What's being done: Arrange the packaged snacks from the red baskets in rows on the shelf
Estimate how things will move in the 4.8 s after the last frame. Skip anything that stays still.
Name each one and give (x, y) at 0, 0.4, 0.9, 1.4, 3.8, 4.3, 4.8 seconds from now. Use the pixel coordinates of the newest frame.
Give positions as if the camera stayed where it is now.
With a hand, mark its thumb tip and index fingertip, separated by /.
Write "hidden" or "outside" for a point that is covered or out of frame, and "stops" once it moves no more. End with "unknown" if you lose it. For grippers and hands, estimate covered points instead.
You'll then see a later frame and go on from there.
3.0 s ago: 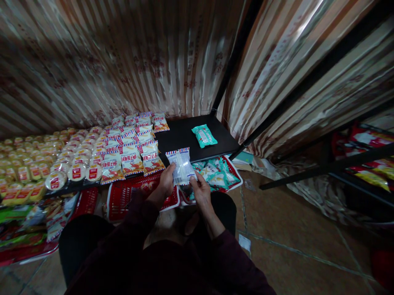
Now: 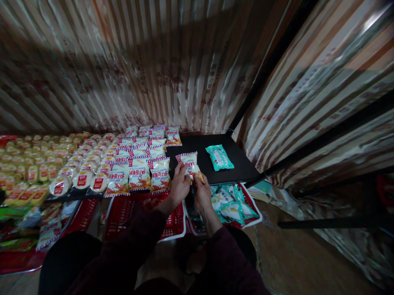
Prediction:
white snack packet with striped edges: (188, 166) (187, 161) (183, 156) (181, 149) (174, 142) stops
left hand: (187, 175)/(189, 165) (188, 169)/(188, 160) (189, 166)/(188, 157) (187, 158)/(184, 151) (181, 147)/(176, 145) (181, 148)/(179, 144) (184, 155)/(183, 151)
right hand: (196, 175)/(196, 171) (193, 170)/(192, 167) (189, 164)/(189, 161) (185, 157)/(186, 155) unknown

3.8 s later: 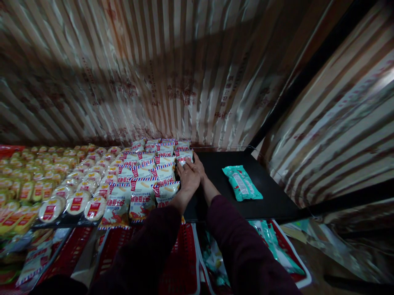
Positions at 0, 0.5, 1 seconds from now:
left hand: (192, 168)/(186, 165) (193, 170)/(189, 163) (197, 178)/(194, 172)

